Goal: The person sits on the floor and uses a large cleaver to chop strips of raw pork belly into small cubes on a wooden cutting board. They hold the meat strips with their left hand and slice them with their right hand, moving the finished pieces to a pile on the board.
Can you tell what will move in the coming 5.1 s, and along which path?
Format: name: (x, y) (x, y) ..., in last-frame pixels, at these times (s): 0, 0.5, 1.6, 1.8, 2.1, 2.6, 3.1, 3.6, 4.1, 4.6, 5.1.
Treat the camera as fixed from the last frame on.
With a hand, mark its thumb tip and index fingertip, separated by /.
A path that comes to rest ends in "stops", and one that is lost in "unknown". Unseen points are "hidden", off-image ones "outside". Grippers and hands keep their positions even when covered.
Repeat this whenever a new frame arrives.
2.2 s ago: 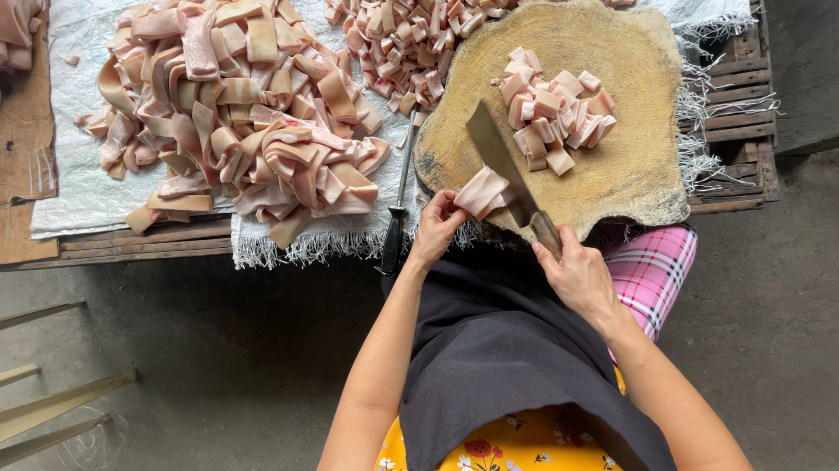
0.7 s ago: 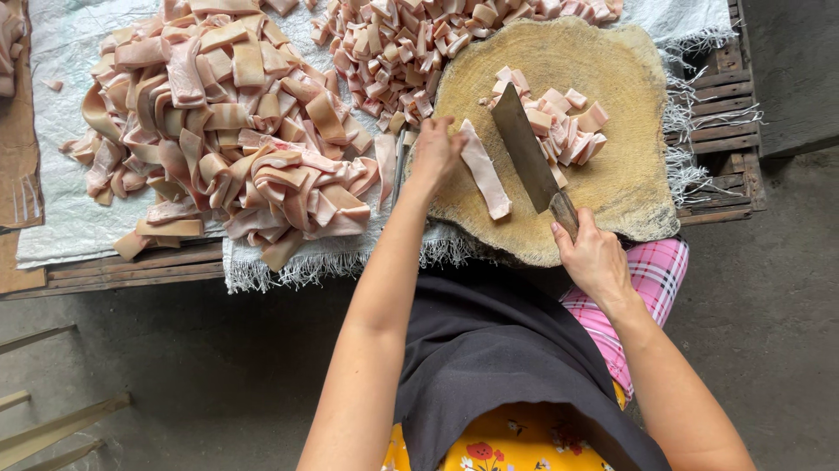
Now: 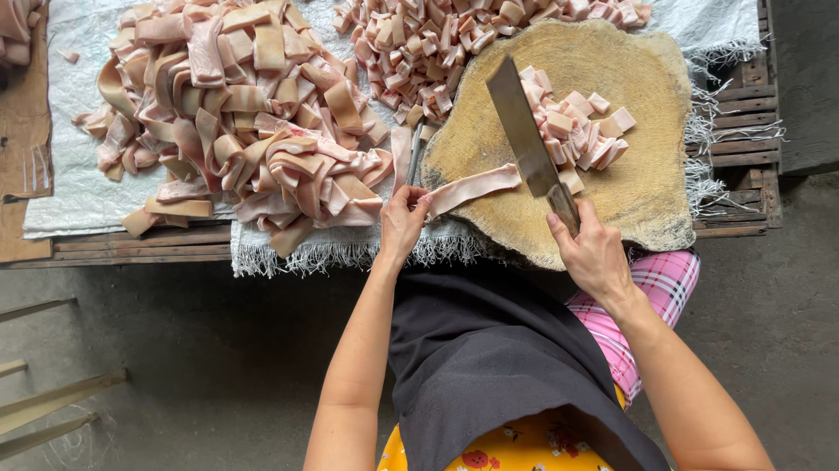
large steel cleaver: (526, 135) (503, 136) (516, 125) (519, 98) (507, 126) (493, 131) (483, 137) (489, 153) (465, 177) (536, 153) (533, 150)
pale pork belly strip: (400, 156) (400, 156) (400, 156) (400, 156) (400, 156) (400, 156) (400, 156) (400, 156) (400, 156) (384, 151) (472, 178)
left hand: (428, 197)/(425, 195) (425, 202)/(423, 197) (442, 196)/(440, 194) (444, 195)/(442, 194) (447, 192)/(444, 190) (451, 188)/(451, 184) (450, 185)/(451, 181) (454, 183)/(451, 175) (390, 184)/(380, 170) (381, 144)/(384, 144) (441, 189)/(440, 185)
right hand: (550, 216)/(568, 210) (536, 207)/(552, 206) (544, 206)/(558, 188) (535, 209)/(547, 202) (537, 211)/(552, 208) (529, 218)/(543, 206) (522, 225)/(539, 221) (523, 226)/(532, 225) (509, 243)/(525, 234) (556, 225)/(579, 215) (557, 222)/(572, 217)

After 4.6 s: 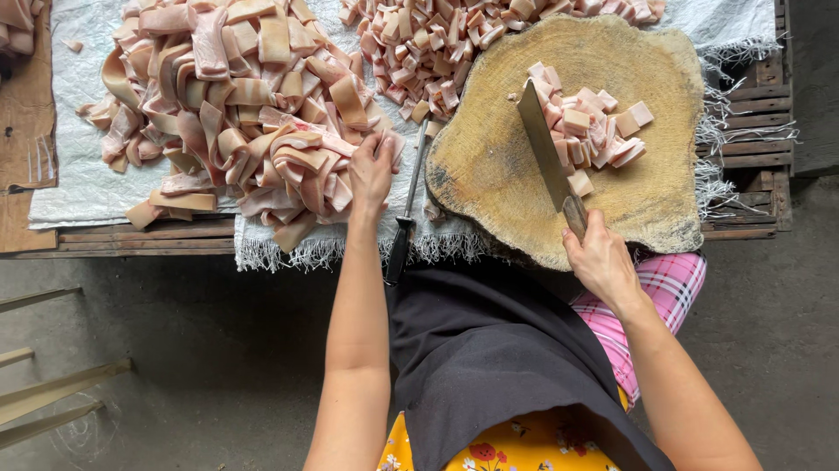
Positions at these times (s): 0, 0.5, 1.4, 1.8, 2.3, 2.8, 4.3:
large steel cleaver: (545, 152) (543, 149) (498, 146) (517, 96) (507, 100) (486, 121) (553, 144)
pale pork belly strip: (392, 148) (480, 177) (471, 184) (475, 182) (479, 181) (476, 187) hidden
left hand: (389, 140)/(391, 139) (448, 186)/(447, 182) (439, 193)/(437, 190) (446, 191)/(443, 190) (456, 189)/(453, 188) (460, 188)/(459, 186) (362, 118)/(334, 95)
right hand: (564, 226)/(588, 216) (565, 223)/(581, 217) (525, 216)/(547, 207) (537, 206)/(550, 203) (529, 211)/(544, 201) (519, 223)/(532, 220) (578, 219)/(594, 223)

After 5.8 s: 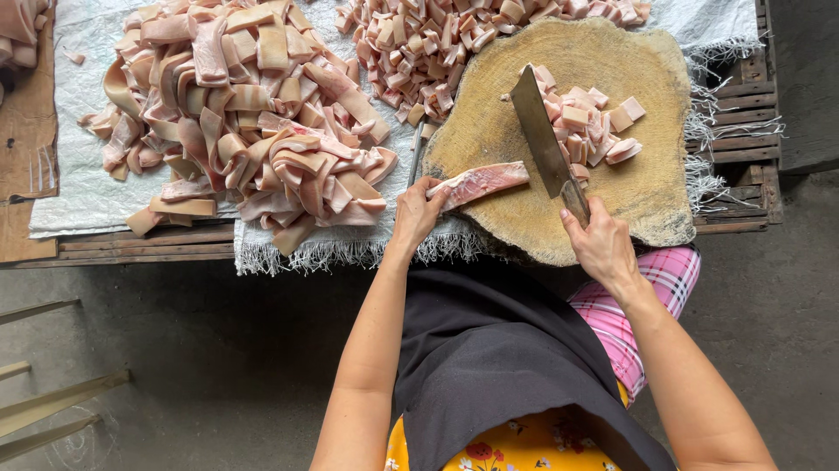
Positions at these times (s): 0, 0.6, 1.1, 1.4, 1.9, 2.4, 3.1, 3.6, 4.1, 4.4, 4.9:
large steel cleaver: (541, 137) (498, 144) (494, 119) (513, 96) (509, 121) (493, 144) (501, 95) (499, 128) (464, 152) (524, 139) (475, 157)
pork belly strip with red meat: (478, 182) (463, 190) (464, 185) (464, 185) (461, 185) (463, 184) (471, 176) (469, 177) (463, 180) (472, 181) (468, 186)
left hand: (447, 188)/(441, 185) (439, 199)/(435, 190) (443, 195)/(439, 189) (446, 192)/(442, 186) (449, 190)/(443, 187) (455, 184)/(450, 180) (459, 176)/(457, 169) (461, 176)/(458, 171) (459, 180)/(452, 171) (469, 182)/(462, 175) (459, 185)/(460, 178)
right hand: (562, 209)/(578, 211) (523, 214)/(548, 206) (521, 207)/(542, 197) (544, 198)/(556, 196) (542, 204)/(557, 206) (528, 213)/(541, 214) (538, 203)/(553, 194) (534, 211)/(545, 202) (504, 218)/(523, 210) (555, 201)/(552, 211) (513, 232)/(533, 231)

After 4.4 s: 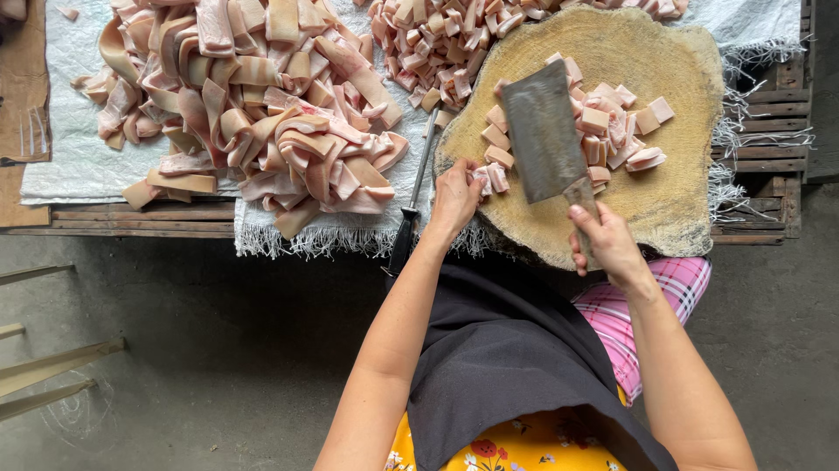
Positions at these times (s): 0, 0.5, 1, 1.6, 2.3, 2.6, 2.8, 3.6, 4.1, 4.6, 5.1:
large steel cleaver: (545, 139) (493, 155) (478, 118) (485, 142) (704, 105) (678, 107) (685, 70) (574, 129) (573, 130) (574, 127) (567, 126)
long pink pork belly strip: hidden hidden hidden hidden hidden hidden hidden hidden hidden (325, 79) (492, 155)
small heap of pork cubes: (608, 128) (608, 128) (608, 128) (608, 128) (593, 122) (620, 111) (606, 107) (609, 119) stops
left hand: (482, 179)/(476, 170) (472, 182)/(474, 174) (473, 185)/(475, 178) (486, 182)/(478, 172) (528, 171)/(501, 125) (574, 125)/(584, 71) (519, 101)/(539, 75) (397, 110)/(389, 108) (408, 117)/(394, 90) (319, 80)/(309, 74) (439, 155)/(449, 146)
right hand: (573, 206)/(568, 215) (527, 237)/(547, 236) (503, 189)/(527, 184) (516, 216)/(540, 206) (671, 203)/(687, 206) (655, 201)/(672, 203) (657, 186)/(678, 186) (594, 208)/(616, 205) (587, 216)/(611, 214) (587, 210)/(612, 204) (583, 210)/(608, 201)

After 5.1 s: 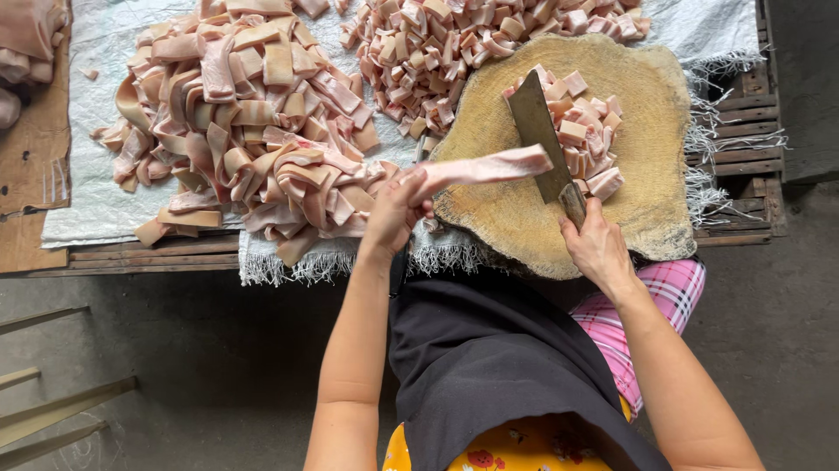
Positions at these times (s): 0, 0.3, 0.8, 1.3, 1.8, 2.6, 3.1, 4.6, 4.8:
large steel cleaver: (540, 141) (533, 146) (504, 152) (485, 151) (542, 89) (480, 160) (507, 105) (491, 158) (509, 123)
long pink pork belly strip: (472, 171) (453, 204) (449, 207) (450, 206) (457, 202) (458, 207) (467, 204) (480, 197) (486, 195)
left hand: (422, 174)/(432, 166) (422, 216)/(420, 213) (416, 226)/(413, 216) (418, 228)/(416, 217) (428, 222)/(425, 213) (439, 220)/(434, 212) (450, 215)/(445, 209) (474, 196)/(466, 195) (477, 193)/(472, 186)
right hand: (562, 217)/(586, 208) (560, 224)/(577, 217) (536, 222)/(551, 217) (516, 226)/(536, 216) (558, 200)/(576, 196) (514, 232)/(535, 221) (526, 220)/(544, 206) (524, 233)/(541, 228) (540, 219)/(555, 215)

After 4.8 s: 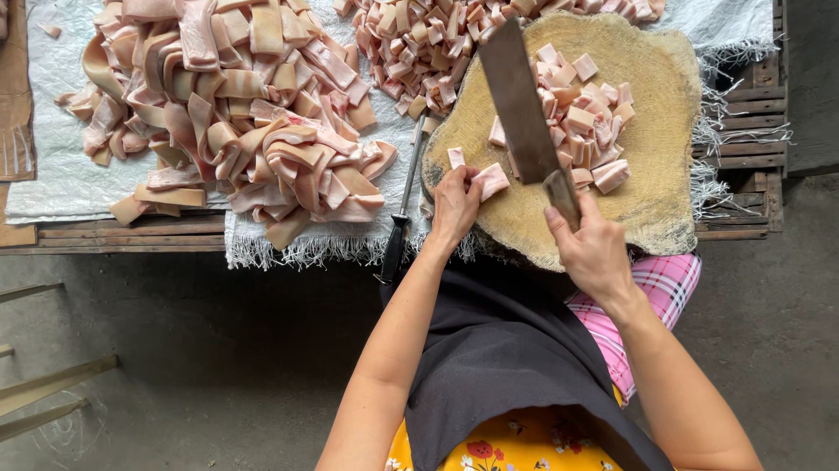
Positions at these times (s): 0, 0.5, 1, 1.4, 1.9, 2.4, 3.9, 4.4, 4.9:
large steel cleaver: (520, 107) (495, 140) (480, 152) (567, 121) (620, 95) (500, 141) (541, 140) (524, 137) (502, 133)
whitish pork belly strip: hidden hidden hidden hidden hidden hidden (396, 158) (468, 186) (477, 197)
left hand: (480, 180)/(475, 172) (481, 177)/(475, 172) (476, 181)/(470, 173) (474, 188)/(451, 158) (508, 185)/(504, 180) (411, 144)/(409, 127) (392, 159)/(382, 143) (450, 185)/(434, 171) (460, 217)/(459, 217)
right hand: (548, 211)/(563, 206) (529, 217)/(545, 216) (513, 228)/(534, 218) (589, 191)/(583, 197) (613, 210)/(613, 219) (531, 238)/(538, 235) (559, 219)/(583, 216) (551, 224)/(568, 214) (520, 217)/(542, 207)

